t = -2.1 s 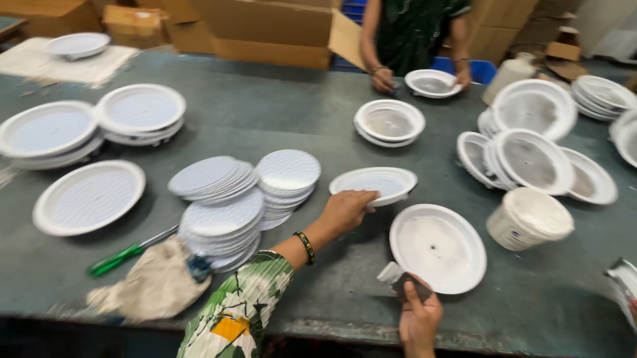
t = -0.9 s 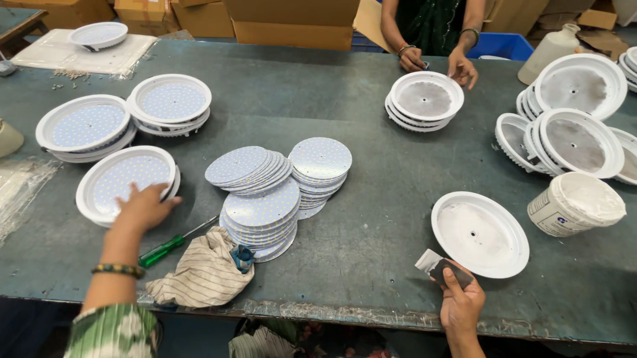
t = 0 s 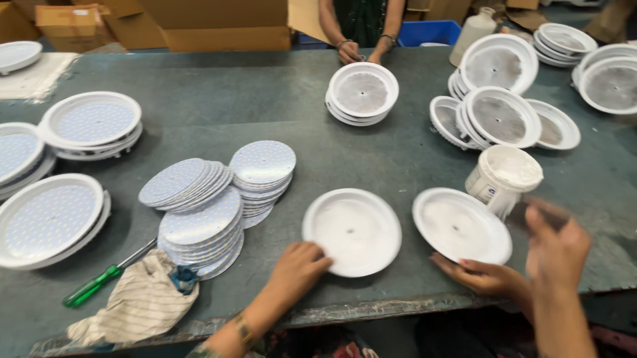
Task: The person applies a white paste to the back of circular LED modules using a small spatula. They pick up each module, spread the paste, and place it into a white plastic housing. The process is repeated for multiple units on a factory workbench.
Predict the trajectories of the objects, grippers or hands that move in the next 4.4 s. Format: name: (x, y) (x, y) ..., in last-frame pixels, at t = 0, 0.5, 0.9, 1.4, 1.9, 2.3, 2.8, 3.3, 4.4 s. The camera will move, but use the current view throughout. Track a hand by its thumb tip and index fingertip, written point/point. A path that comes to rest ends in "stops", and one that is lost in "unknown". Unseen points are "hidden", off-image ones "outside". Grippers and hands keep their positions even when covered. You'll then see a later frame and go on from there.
small dark spatula: (532, 212) (508, 183) (495, 168) (518, 166) (524, 166) (528, 166) (448, 161) (258, 254) (266, 283)
round white plastic housing: (351, 232) (292, 247) stops
circular LED module: (171, 180) (171, 180) (171, 180) (171, 180) (171, 180) (156, 193) (154, 184) (261, 282) (256, 297)
left hand: (320, 269)/(328, 263) (248, 309)/(247, 290) (236, 314)/(236, 295) (240, 301)/(242, 284) (207, 257)/(195, 235) (202, 188)/(170, 173) (148, 204)/(146, 192) (227, 283)/(254, 267) (233, 298)/(256, 266)
right hand: (530, 215)/(535, 204) (508, 156)/(509, 149) (508, 167)/(501, 154) (516, 168)/(513, 161) (506, 152)/(509, 147) (524, 163)/(529, 159) (459, 162)/(459, 159) (275, 266)/(259, 251) (278, 283)/(269, 271)

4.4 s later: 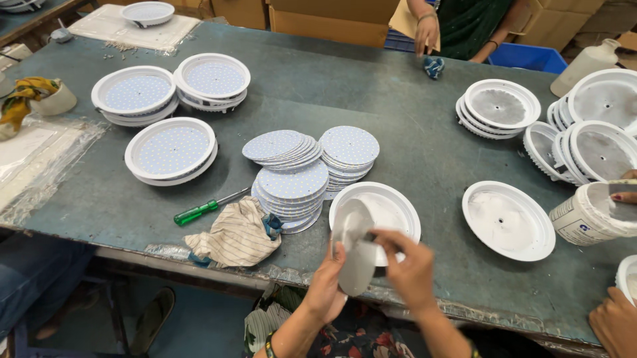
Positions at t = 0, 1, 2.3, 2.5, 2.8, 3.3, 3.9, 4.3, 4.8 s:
small dark spatula: (368, 237) (344, 243) (358, 274) (392, 250) (370, 226) (369, 216) (380, 215) (381, 237) (394, 246)
circular LED module: (354, 248) (348, 239) (343, 236) (350, 238) (353, 234) (350, 237) (356, 239) (353, 231) (354, 220)
left hand: (337, 241)/(352, 224) (323, 219)/(357, 216) (309, 215)/(347, 210) (314, 216)/(351, 213) (316, 215)/(353, 213) (317, 216)/(351, 215) (321, 220)/(358, 219) (325, 218)/(357, 212) (330, 215)/(352, 200)
right hand: (379, 240)/(374, 227) (362, 255)/(350, 243) (381, 286)/(367, 278) (401, 253)/(393, 247) (388, 243)/(373, 232) (378, 225)/(370, 214) (394, 227)/(386, 218) (393, 246)/(385, 236) (395, 246)/(391, 237)

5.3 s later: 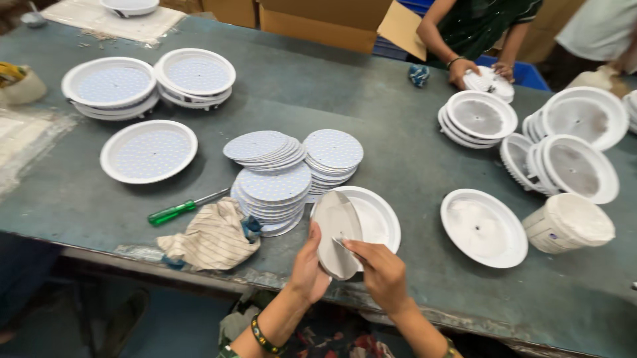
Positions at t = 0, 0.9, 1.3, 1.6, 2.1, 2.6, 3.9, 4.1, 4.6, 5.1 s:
small dark spatula: (344, 245) (392, 273) (441, 268) (443, 255) (457, 254) (437, 275) (512, 213) (504, 207) (431, 215) (607, 207)
round white plastic housing: (362, 225) (362, 225) (362, 225) (357, 226) (321, 214) (157, 142) stops
round white plastic housing: (484, 228) (484, 228) (484, 228) (484, 228) (484, 228) (484, 228) (486, 228) (473, 222) (378, 222) (378, 222)
circular LED module: (336, 235) (344, 206) (359, 226) (353, 225) (324, 210) (158, 143) stops
circular LED module: hidden hidden hidden hidden hidden hidden hidden hidden (275, 155) (284, 193)
circular LED module: (255, 144) (255, 144) (255, 144) (255, 144) (255, 144) (255, 144) (255, 144) (259, 148) (278, 150) hidden
left hand: (315, 225)/(333, 212) (330, 201)/(337, 182) (371, 270)/(376, 239) (347, 271)/(362, 252) (292, 253)/(304, 248) (177, 162)/(173, 157) (306, 175)/(282, 146) (295, 175)/(280, 153) (283, 182)/(288, 172) (251, 196)/(252, 187)
right hand: (361, 249)/(353, 239) (396, 276)/(395, 264) (450, 274)/(449, 265) (455, 258)/(450, 250) (452, 246)/(451, 237) (449, 278)/(449, 270) (513, 206)/(523, 208) (507, 203)/(517, 200) (441, 212)/(440, 209) (607, 202)/(606, 196)

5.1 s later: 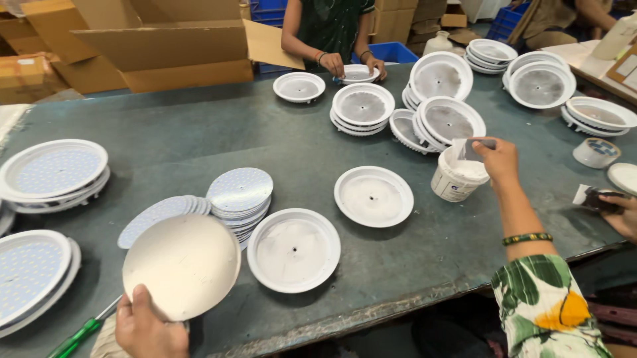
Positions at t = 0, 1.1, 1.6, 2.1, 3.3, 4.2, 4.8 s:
small dark spatula: (474, 148) (469, 165) (464, 153) (439, 139) (354, 249) (349, 255) (285, 286)
circular LED module: (182, 266) (239, 301) (247, 308) (239, 317) (230, 303) (236, 304) (240, 302)
left hand: (139, 291)/(141, 279) (200, 301)/(199, 293) (209, 308)/(205, 297) (203, 306)/(196, 298) (201, 287)/(194, 279) (195, 295)/(196, 288) (203, 306)/(196, 298)
right hand: (472, 143)/(470, 139) (472, 169)/(464, 166) (463, 150)/(461, 145) (450, 134)/(446, 128) (365, 243)/(360, 242) (357, 250)/(352, 249) (297, 277)/(294, 270)

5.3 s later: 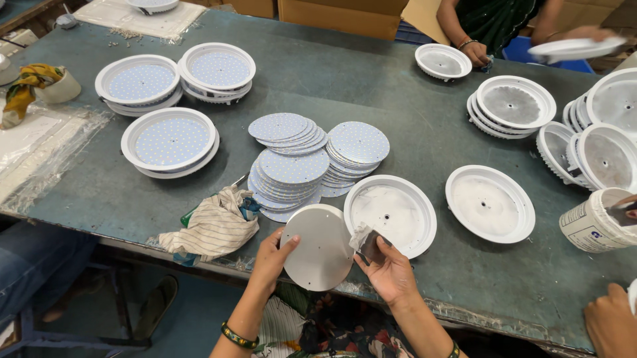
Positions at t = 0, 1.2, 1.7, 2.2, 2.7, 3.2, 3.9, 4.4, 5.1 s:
small dark spatula: (367, 243) (361, 250) (363, 237) (380, 216) (349, 241) (383, 228) (372, 289) outside outside
circular LED module: (317, 248) (335, 242) (356, 239) (358, 243) (349, 235) (357, 240) (347, 233) (324, 248) (328, 246)
left hand: (298, 237)/(300, 229) (307, 237)/(324, 215) (341, 239)/(342, 205) (357, 245)/(353, 206) (325, 213)/(335, 187) (323, 214)/(343, 192) (307, 207)/(330, 191) (286, 218)/(304, 208) (291, 218)/(311, 211)
right hand: (382, 240)/(378, 233) (373, 253)/(366, 236) (369, 246)/(365, 231) (378, 217)/(377, 206) (361, 253)/(350, 238) (390, 238)/(385, 226) (384, 305)/(383, 298) outside outside

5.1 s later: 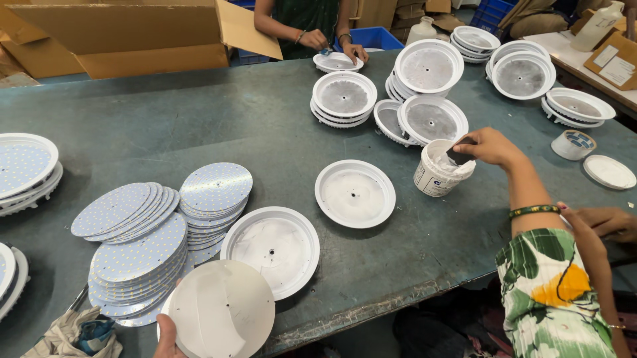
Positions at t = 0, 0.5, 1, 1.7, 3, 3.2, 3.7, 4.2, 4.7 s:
small dark spatula: (458, 154) (359, 168) (266, 292) (247, 277) (247, 301) (252, 321) (342, 259) (370, 252) (371, 248)
round white plastic housing: (271, 253) (271, 253) (271, 253) (271, 253) (271, 253) (271, 253) (271, 253) (271, 253) (212, 294)
circular LED module: (218, 311) (265, 291) (249, 305) (232, 306) (227, 292) (225, 287) (252, 223) (267, 249) (215, 288)
left hand: (156, 309)/(185, 283) (213, 290)/(248, 269) (193, 303)/(234, 278) (185, 306)/(226, 280) (187, 302)/(214, 266) (185, 297)/(209, 262) (271, 243)/(268, 210) (295, 300)/(293, 261) (202, 353)/(212, 344)
right hand: (456, 150)/(454, 148) (376, 168)/(369, 158) (290, 312)/(270, 306) (265, 283)/(250, 281) (271, 301)/(249, 299) (277, 322)/(256, 318) (345, 259)/(344, 248) (381, 250)/(376, 243) (378, 243)/(373, 240)

